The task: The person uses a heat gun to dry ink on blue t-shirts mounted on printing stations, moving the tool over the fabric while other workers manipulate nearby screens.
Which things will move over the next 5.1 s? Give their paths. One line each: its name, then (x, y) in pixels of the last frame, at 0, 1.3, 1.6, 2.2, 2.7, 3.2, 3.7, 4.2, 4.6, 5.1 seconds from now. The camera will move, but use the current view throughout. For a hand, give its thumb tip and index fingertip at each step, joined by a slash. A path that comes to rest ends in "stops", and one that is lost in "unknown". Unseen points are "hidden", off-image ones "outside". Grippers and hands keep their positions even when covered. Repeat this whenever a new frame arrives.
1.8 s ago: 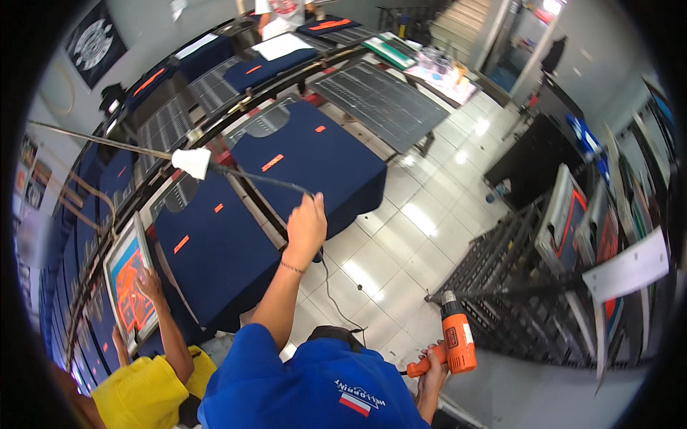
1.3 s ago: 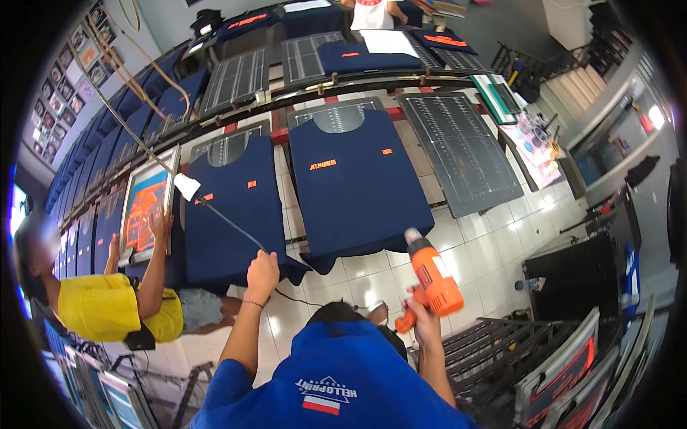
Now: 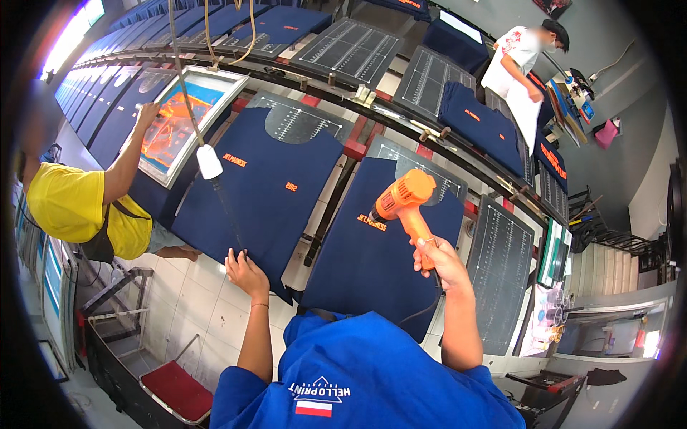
orange heat gun: (408, 199) (388, 201) (392, 202) (394, 199) (391, 201) (387, 199) (384, 201) (391, 203) (396, 204) (401, 206)
power cord with white plug socket: (209, 163) (193, 169) (198, 168) stops
right hand: (419, 240)/(414, 243) (393, 244)/(391, 246) (397, 243)/(395, 249) (399, 242)/(398, 247) (405, 239)/(403, 245) (394, 240)/(394, 244) (393, 241)/(392, 247) (403, 241)/(402, 247) (405, 243)/(405, 249) (408, 247)/(406, 251)

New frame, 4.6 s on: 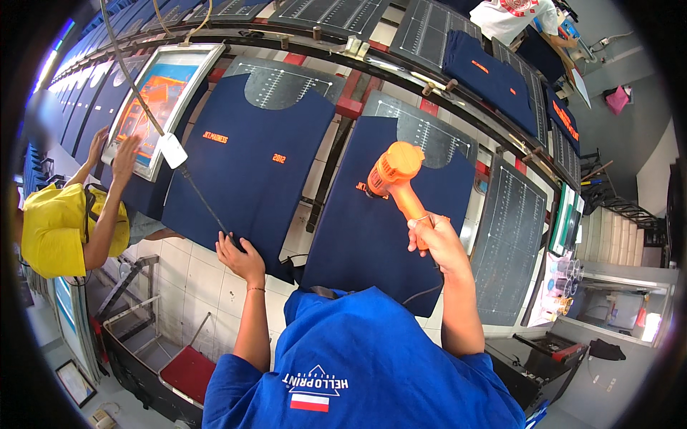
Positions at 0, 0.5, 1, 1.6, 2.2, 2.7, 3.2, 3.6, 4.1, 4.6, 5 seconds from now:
orange heat gun: (397, 174) (404, 176) (405, 178) (408, 180) (412, 181) (419, 186) (370, 167) (425, 188) (404, 191) (378, 228) (263, 196)
power cord with white plug socket: (173, 151) (173, 151) (174, 150) (173, 151) (176, 149) (178, 148) (183, 144) (185, 141) (183, 146) (146, 162) (145, 141)
right hand: (410, 220)/(409, 225) (412, 224)/(411, 228) (417, 226)/(415, 229) (418, 229)/(416, 232) (421, 230)/(421, 233) (427, 234)/(426, 238) (386, 215)/(386, 219) (428, 229)/(425, 233) (408, 240)/(398, 234) (376, 294)/(367, 274) (261, 261)/(266, 246)

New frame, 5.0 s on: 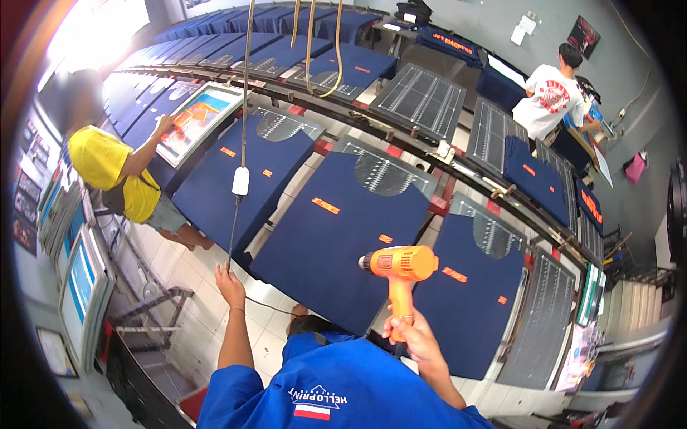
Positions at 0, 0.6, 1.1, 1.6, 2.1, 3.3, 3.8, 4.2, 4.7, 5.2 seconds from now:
orange heat gun: (400, 268) (334, 201) (317, 168) (317, 170) (314, 171) (326, 177) (332, 178) (336, 180) (339, 182) (341, 185)
power cord with white plug socket: (240, 182) (233, 171) (230, 168) (232, 172) (231, 172) hidden (229, 170) stops
left hand: (230, 272)/(226, 265) (213, 237)/(201, 225) (219, 220)/(212, 213) stops
right hand: (394, 319)/(390, 308) (332, 245)/(338, 248) (319, 198)/(323, 209) (319, 199)/(322, 207) (315, 203)/(318, 211) (326, 210)/(329, 216) (332, 212)/(334, 218) (335, 213)/(337, 219) (339, 217)/(341, 223) (341, 220)/(343, 227)

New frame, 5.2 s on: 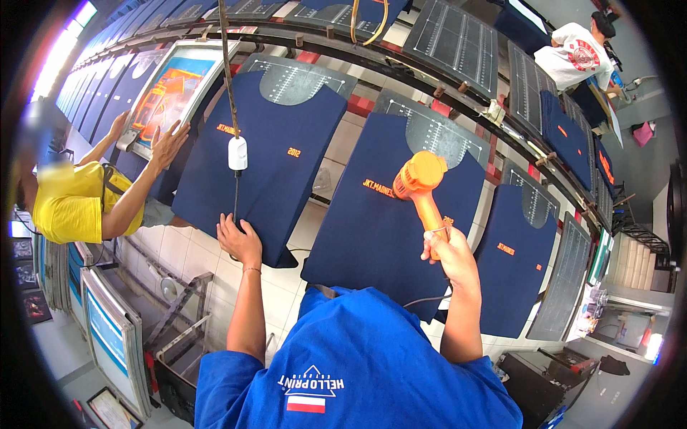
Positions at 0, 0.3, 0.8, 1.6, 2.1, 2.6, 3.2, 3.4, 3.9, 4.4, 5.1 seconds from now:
orange heat gun: (421, 181) (423, 183) (379, 163) (264, 175) (201, 112) (196, 102) (194, 101) (194, 100) (196, 101) stops
power cord with white plug socket: (237, 155) (237, 155) (242, 152) (166, 160) (173, 137) (182, 140) (183, 142) stops
right hand: (429, 232)/(427, 235) (431, 234)/(430, 237) (390, 212)/(391, 217) (269, 227)/(271, 229) (197, 150)/(207, 158) (193, 131)/(200, 139) (189, 131)/(197, 138) (187, 132)/(196, 137) (189, 134)/(198, 137) stops

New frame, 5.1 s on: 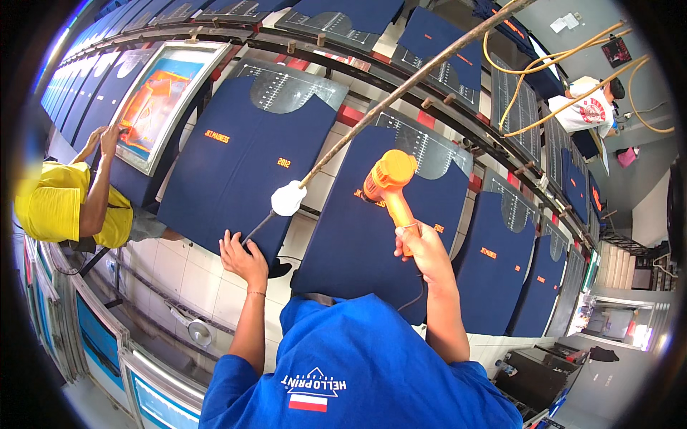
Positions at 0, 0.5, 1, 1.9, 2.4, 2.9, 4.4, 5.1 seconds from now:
orange heat gun: (391, 181) (399, 183) (405, 184) (409, 191) (411, 192) (375, 174) (441, 247) (409, 272)
power cord with white plug socket: (288, 199) (288, 199) (287, 199) (287, 199) (288, 198) (283, 195) (266, 175) (198, 191)
right hand: (398, 228)/(397, 231) (404, 230)/(402, 234) (411, 232)/(409, 236) (419, 236)/(417, 242) (417, 238)/(414, 242) (387, 223)/(386, 227) (419, 302)/(418, 284) (392, 341)/(387, 312)

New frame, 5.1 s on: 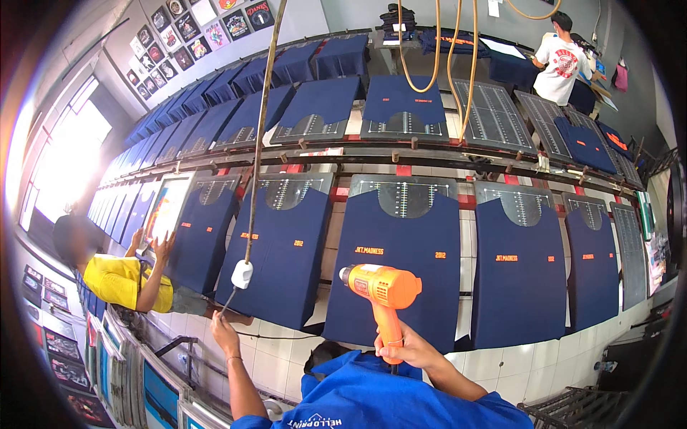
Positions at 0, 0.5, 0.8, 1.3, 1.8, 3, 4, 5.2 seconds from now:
orange heat gun: (383, 290) (298, 259) (257, 251) (244, 205) (243, 215) (237, 216) (231, 215) (224, 215)
power cord with white plug socket: (242, 275) (172, 230) (181, 235) (201, 244) (216, 243) (229, 245) (215, 258) (227, 260)
left hand: (222, 317)/(219, 313) (172, 264)/(169, 259) (171, 259)/(169, 254) (192, 273)/(191, 270) (197, 275)/(196, 272) (196, 274)/(195, 271) (187, 280)/(186, 276) (191, 275)/(188, 272)
right hand: (380, 352)/(377, 329) (284, 304)/(291, 294) (242, 288)/(253, 284) (237, 241)/(245, 242) (239, 241)/(246, 246) (233, 243)/(241, 247) (225, 241)/(232, 247) (220, 238)/(227, 243)

